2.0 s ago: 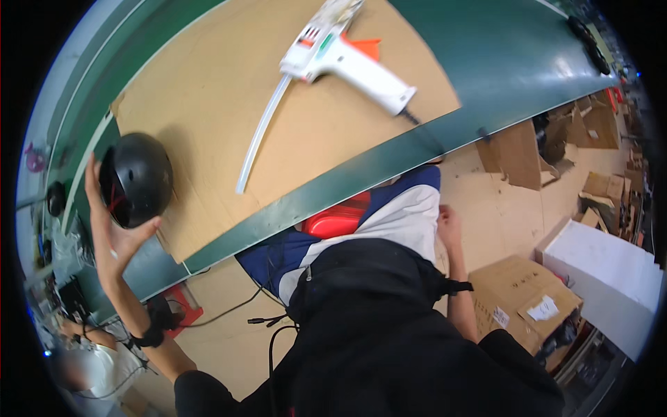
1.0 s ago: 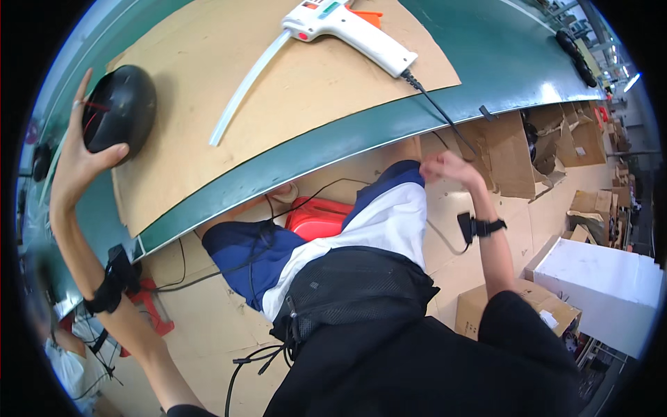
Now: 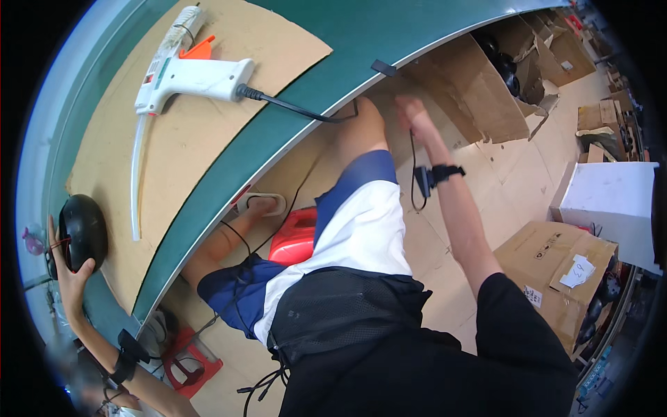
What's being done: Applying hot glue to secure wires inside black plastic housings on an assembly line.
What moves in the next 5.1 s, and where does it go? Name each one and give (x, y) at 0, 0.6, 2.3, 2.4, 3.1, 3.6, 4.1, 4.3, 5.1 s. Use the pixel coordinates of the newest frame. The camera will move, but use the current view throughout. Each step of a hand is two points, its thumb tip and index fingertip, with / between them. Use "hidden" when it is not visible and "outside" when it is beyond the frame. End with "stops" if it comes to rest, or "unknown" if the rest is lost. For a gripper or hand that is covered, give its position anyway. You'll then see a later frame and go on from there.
white hot glue gun: (179, 71) (179, 71) outside outside (128, 71) (116, 73) (102, 129) (135, 114) (227, 77)
black round housing with wires: (82, 234) (85, 228) (126, 166) (127, 169) (105, 176) (97, 178) (106, 181) (94, 185) (60, 210)
left hand: (89, 260)/(53, 217) (104, 259)/(55, 209) (119, 199)/(103, 194) (119, 199)/(105, 196) (107, 218)/(101, 186) (91, 184)/(89, 171) (99, 155)/(98, 142) (83, 146)/(88, 146) (53, 179)/(56, 181)
right hand: (395, 98)/(391, 103) (557, 301)/(556, 287) (320, 107)/(291, 67) (304, 100)/(276, 61) (205, 131)/(248, 96) (135, 101)/(243, 67) (147, 171)/(196, 119) (232, 183)/(217, 103) (345, 160)/(314, 77)

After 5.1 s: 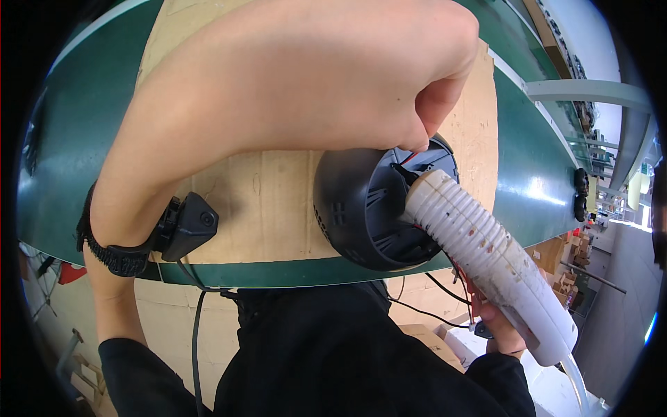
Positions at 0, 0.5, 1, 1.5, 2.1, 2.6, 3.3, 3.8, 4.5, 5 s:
white hot glue gun: (492, 266) (491, 265) (482, 271) (482, 274) (504, 280) (502, 273) (496, 255) (485, 272) (478, 297) (482, 290)
black round housing with wires: (384, 202) (383, 208) (404, 196) (396, 194) (382, 202) (394, 193) (400, 198) (394, 205) (386, 208) (380, 219)
left hand: (420, 132)/(389, 109) (400, 144)/(388, 130) (367, 216)/(388, 198) (398, 159)/(411, 149) (395, 125)/(393, 118) (352, 118)/(377, 94) (350, 253)/(392, 100) (303, 272)/(373, 195) (426, 149)/(434, 140) (469, 158)/(456, 155)
right hand: (468, 306)/(489, 274) (456, 299)/(485, 264) (472, 283)/(494, 260) (460, 296)/(472, 272) (474, 312)/(488, 289) (477, 307)/(479, 280) (480, 292)/(478, 256) (464, 312)/(466, 267) (458, 336)/(475, 297) (466, 345)/(488, 292)

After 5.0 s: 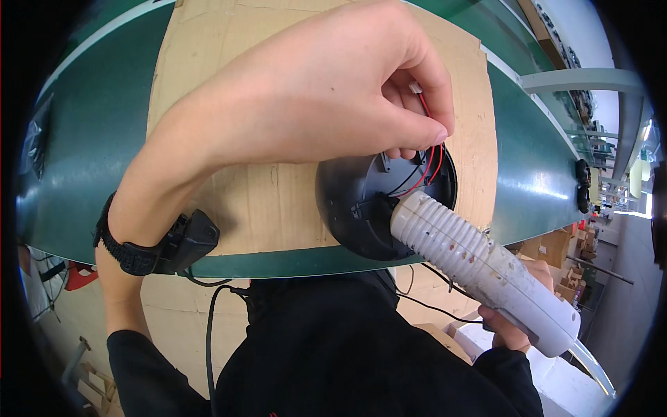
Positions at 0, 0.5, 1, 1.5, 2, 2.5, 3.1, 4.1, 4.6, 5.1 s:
white hot glue gun: (486, 273) (486, 275) (488, 278) (485, 274) (489, 279) (496, 278) (490, 273) (518, 253) (531, 254) (498, 278)
black round housing with wires: (386, 194) (384, 194) (385, 192) (383, 189) (388, 185) (385, 185) (389, 185) (396, 193) (476, 169) (487, 161)
left hand: (457, 136)/(447, 137) (445, 135)/(433, 142) (417, 129)/(395, 141) (338, 195)/(350, 185) (341, 169)/(351, 162) (365, 150)/(370, 142) (362, 166)/(371, 150) (308, 236)/(422, 93) (414, 216)/(492, 78) (490, 176)/(544, 148)
right hand: (473, 327)/(492, 277) (469, 322)/(494, 275) (474, 318)/(502, 275) (470, 335)/(493, 282) (470, 337)/(492, 288) (479, 332)/(497, 296) (479, 315)/(490, 291) (497, 289)/(501, 243) (524, 262)/(518, 244) (494, 280)/(492, 265)

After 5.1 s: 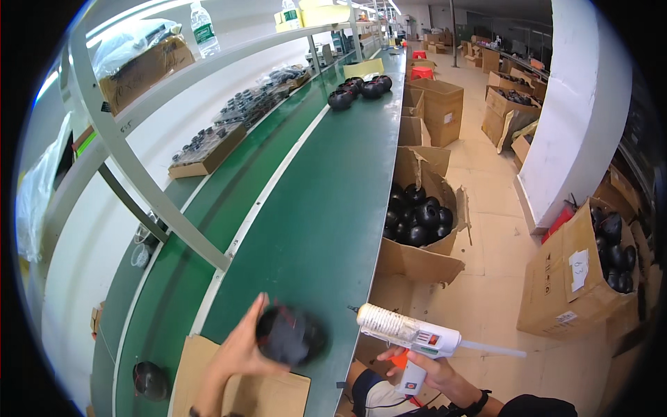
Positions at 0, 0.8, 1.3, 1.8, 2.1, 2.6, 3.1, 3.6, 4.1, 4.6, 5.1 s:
white hot glue gun: (413, 339) (373, 365) (319, 398) outside outside outside outside outside outside outside outside
black round housing with wires: (291, 336) (327, 141) stops
black round housing with wires: (150, 381) (155, 364) outside outside outside outside outside outside outside outside outside
left hand: (289, 362)/(260, 289) (162, 357)/(127, 360) outside outside outside outside outside outside outside outside outside
right hand: (408, 353)/(393, 351) (380, 384)/(369, 382) outside/(330, 414) outside outside outside outside outside outside outside outside

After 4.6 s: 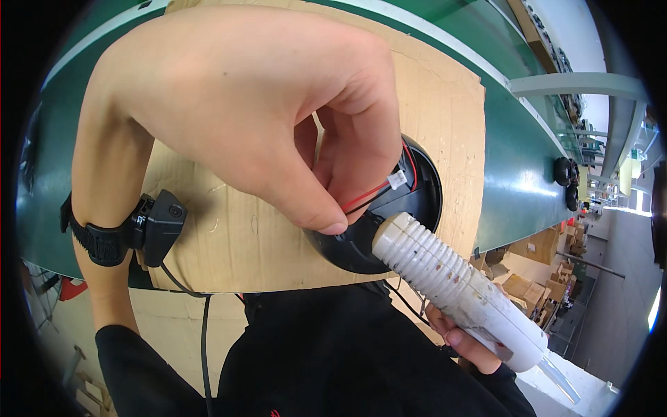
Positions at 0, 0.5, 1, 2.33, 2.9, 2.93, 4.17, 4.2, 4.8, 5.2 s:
white hot glue gun: (461, 292) (458, 293) (457, 288) (477, 295) (508, 288) (510, 287) (515, 286) (515, 286) (505, 287) (499, 284)
black round housing with wires: (375, 205) (371, 202) (373, 205) (375, 200) (358, 198) (360, 197) (351, 199) (350, 199) (371, 201) (371, 201)
left hand: (340, 229)/(348, 216) (385, 171)/(382, 153) (399, 163)/(394, 148) (420, 164)/(420, 159) (466, 160)/(443, 143) (460, 165)/(433, 148) (431, 140)/(404, 121) (428, 145)/(401, 125) (410, 171)/(409, 169) (384, 180)/(393, 181)
right hand: (444, 339)/(438, 325) (440, 336)/(427, 322) (440, 333)/(428, 319) (460, 338)/(457, 315) (479, 332)/(488, 295) (479, 333)/(491, 294) (488, 327)/(507, 291) (489, 327)/(506, 292) (481, 329)/(484, 301) (480, 321)/(482, 298)

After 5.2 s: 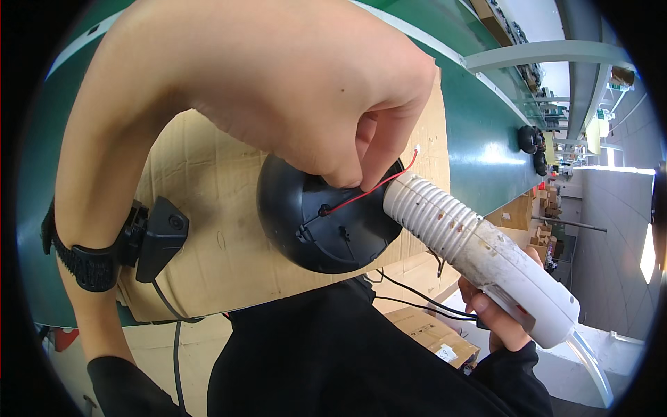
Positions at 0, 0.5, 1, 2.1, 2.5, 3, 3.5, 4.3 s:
white hot glue gun: (483, 261) (481, 270) (478, 263) (465, 277) (461, 286) (418, 142) (441, 158) (441, 158)
black round housing with wires: (332, 201) (326, 210) (336, 194) (333, 198) (333, 198) (348, 185) (511, 7) (481, 178)
left hand: (343, 177)/(353, 176) (345, 175)/(351, 172) (357, 134)/(361, 133) (388, 152)/(396, 127) (360, 151)/(387, 79) (305, 250)/(313, 78) unknown
right hand: (470, 302)/(467, 278) (470, 304)/(468, 279) (467, 298)/(452, 275) (445, 316)/(434, 292) (450, 311)/(444, 300) (412, 167)/(429, 152) (417, 251)/(491, 155) (465, 191)/(494, 183)

